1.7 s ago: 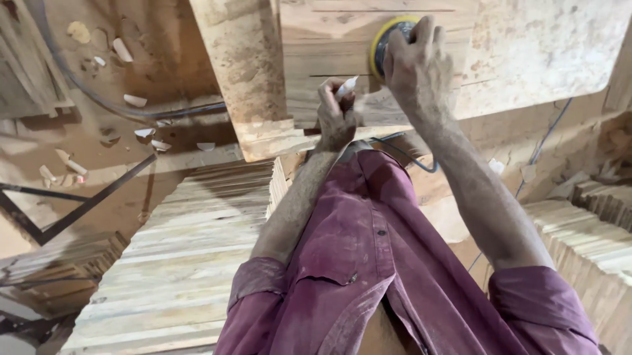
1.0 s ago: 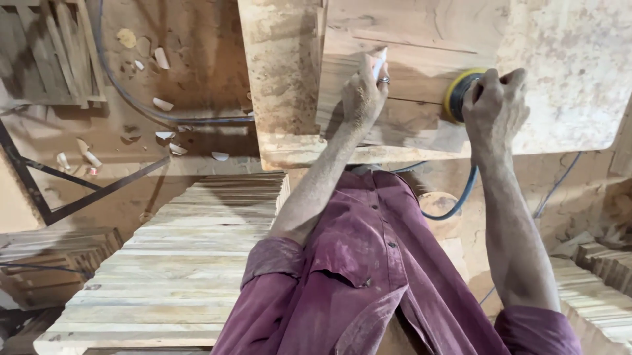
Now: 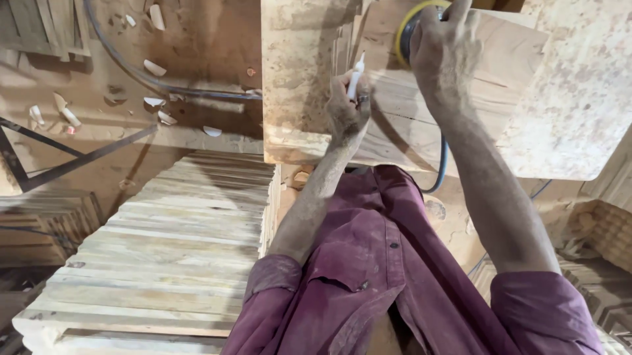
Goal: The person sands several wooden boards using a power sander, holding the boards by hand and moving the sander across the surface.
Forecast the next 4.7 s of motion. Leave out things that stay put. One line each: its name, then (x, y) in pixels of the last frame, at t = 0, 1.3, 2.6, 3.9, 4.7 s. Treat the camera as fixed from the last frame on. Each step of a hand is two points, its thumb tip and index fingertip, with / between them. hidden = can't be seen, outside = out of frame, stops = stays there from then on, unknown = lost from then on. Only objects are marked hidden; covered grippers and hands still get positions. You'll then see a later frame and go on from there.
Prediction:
black power sander with yellow pad: (419, 35) (435, 42) (436, 42) (553, 202) (604, 226)
reddish-brown notched wooden board: (439, 94) (425, 85) (390, 80) (496, 112) (445, 191)
left hand: (363, 80)/(353, 78) (358, 63)/(352, 65) unknown
right hand: (424, 26)/(428, 24) (445, 22)/(456, 22) (438, 39)/(446, 37) (544, 200)/(607, 211) (593, 240)/outside

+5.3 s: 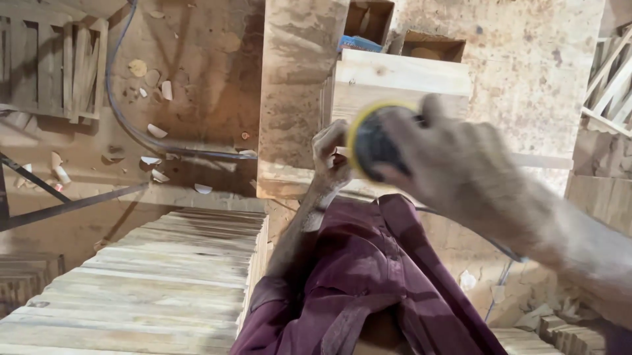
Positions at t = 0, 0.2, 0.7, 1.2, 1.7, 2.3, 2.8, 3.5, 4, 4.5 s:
black power sander with yellow pad: (383, 143) (479, 146) (369, 128) (570, 135) (403, 126) (604, 155) (587, 197) (587, 124) (402, 109) (491, 116)
reddish-brown notched wooden board: (454, 160) (425, 144) (451, 145) (433, 132) (435, 157) (448, 130) (449, 131) (476, 130) (452, 129) (443, 108)
left hand: (372, 149)/(360, 139) (376, 148)/(355, 136) (339, 126)/(333, 112) (358, 118)/(341, 104) (361, 131)/(346, 116) (314, 88)/(331, 89) (537, 133)/(509, 117) (390, 119)/(370, 89) (393, 110)/(377, 94) (396, 116)/(375, 93)
right hand: (388, 170)/(403, 121) (471, 163)/(511, 120) (362, 137)/(386, 105) (566, 125)/(609, 117) (396, 116)/(416, 69) (589, 157)/outside (581, 204)/outside (589, 148)/outside (416, 145)/(444, 75) (491, 146)/(546, 93)

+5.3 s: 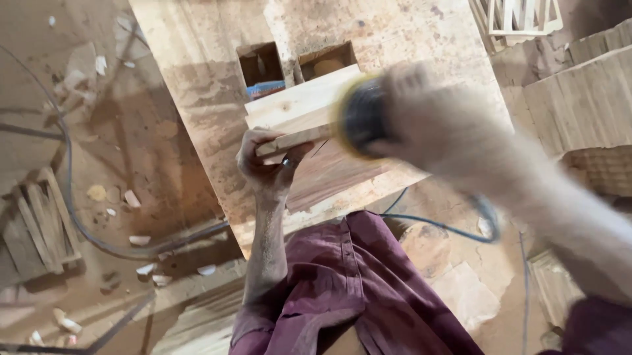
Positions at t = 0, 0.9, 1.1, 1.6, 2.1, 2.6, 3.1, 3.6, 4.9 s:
black power sander with yellow pad: (366, 117) (373, 150) (368, 152) (563, 117) (546, 106) (449, 102) (309, 126) (307, 121) (413, 110)
reddish-brown notched wooden board: (331, 135) (414, 162) (411, 155) (351, 122) (371, 112) (352, 126) (358, 126) (348, 123) (355, 125)
left hand: (303, 149)/(279, 140) (328, 178)/(303, 171) (323, 174)/(298, 164) (451, 99)/(426, 65) (283, 94)/(281, 95) (285, 136)/(268, 132) (300, 136)/(284, 130) (293, 129)/(279, 125) (301, 140)/(283, 138)
right hand: (384, 142)/(401, 93) (381, 158)/(365, 116) (381, 156)/(370, 114) (560, 136)/(565, 139) (541, 110)/(601, 80) (452, 116)/(474, 66) (323, 148)/(315, 96) (325, 145)/(318, 95) (431, 135)/(444, 86)

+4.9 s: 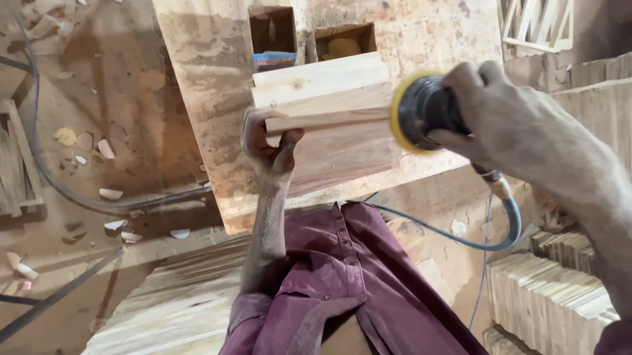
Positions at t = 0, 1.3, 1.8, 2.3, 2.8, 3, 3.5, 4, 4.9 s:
black power sander with yellow pad: (430, 113) (332, 123) (332, 125) (431, 126) (377, 145) (502, 131) (582, 181) (619, 162) (380, 147)
reddish-brown notched wooden board: (365, 118) (330, 127) (318, 131) (363, 151) (381, 116) (352, 131) (343, 120) (371, 116) (341, 128)
left hand: (304, 125)/(285, 120) (304, 135)/(283, 127) (306, 138)/(286, 129) (298, 152)/(257, 136) (217, 126)/(247, 128) (219, 127)/(247, 131) (460, 104)/(443, 92) (277, 77)/(263, 73) (318, 126)/(286, 108)
right hand: (445, 144)/(468, 93) (377, 152)/(380, 94) (386, 146)/(389, 92) (431, 126)/(426, 94) (352, 156)/(353, 131) (463, 143)/(506, 107) (551, 182)/outside (575, 164)/outside (402, 150)/(410, 85)

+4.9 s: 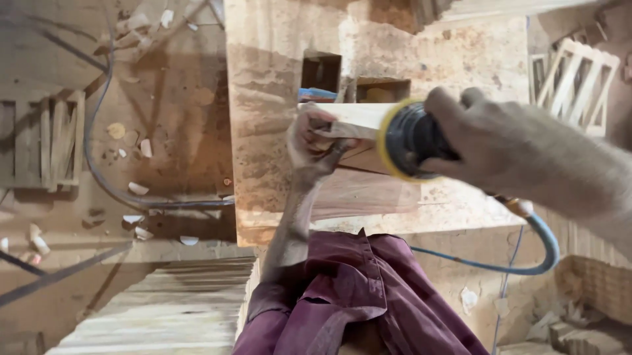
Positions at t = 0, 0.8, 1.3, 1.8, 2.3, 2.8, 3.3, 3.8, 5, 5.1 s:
black power sander with yellow pad: (416, 140) (495, 157) (370, 138) (492, 171) (432, 160) (413, 181) (444, 177) (377, 171) (339, 160) (347, 159)
reddish-brown notched wooden board: (375, 146) (398, 149) (400, 167) (383, 163) (358, 151) (343, 105) (390, 113) (458, 162) (443, 142) (443, 142)
left hand: (356, 142)/(332, 122) (357, 135)/(332, 115) (360, 146)/(333, 125) (325, 143)/(313, 129) (300, 127)/(315, 113) (335, 124)/(316, 117) (464, 173)/(447, 155) (384, 188)/(383, 182) (359, 153)/(364, 153) (362, 155)/(368, 153)
right hand: (427, 166)/(441, 117) (498, 176)/(535, 127) (378, 157)/(375, 107) (489, 194)/(501, 148) (405, 183)/(397, 155) (396, 183)/(433, 152) (484, 173)/(446, 145) (466, 193)/(463, 192) (345, 181)/(357, 172) (348, 176)/(361, 169)

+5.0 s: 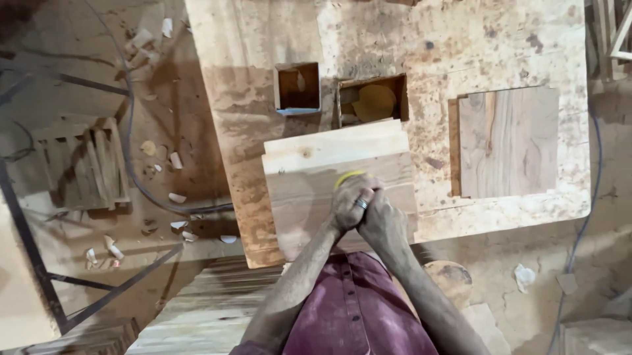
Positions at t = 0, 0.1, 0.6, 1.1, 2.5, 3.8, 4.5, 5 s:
black power sander with yellow pad: (353, 187) (363, 185) (377, 160) (366, 151) (291, 133) (391, 159) (392, 178) (368, 189)
left hand: (372, 187)/(379, 183) (376, 188)/(385, 182) (390, 151)/(392, 156) (371, 132)/(382, 133) (296, 137)/(309, 131) (397, 141)/(407, 144) (404, 156)/(411, 156) (375, 164)/(383, 162)
right hand: (363, 207)/(377, 194) (365, 201)/(382, 190) (374, 174)/(395, 154) (362, 158)/(375, 138) (292, 152)/(300, 126) (381, 166)/(402, 148) (389, 178)/(406, 161) (366, 182)/(379, 165)

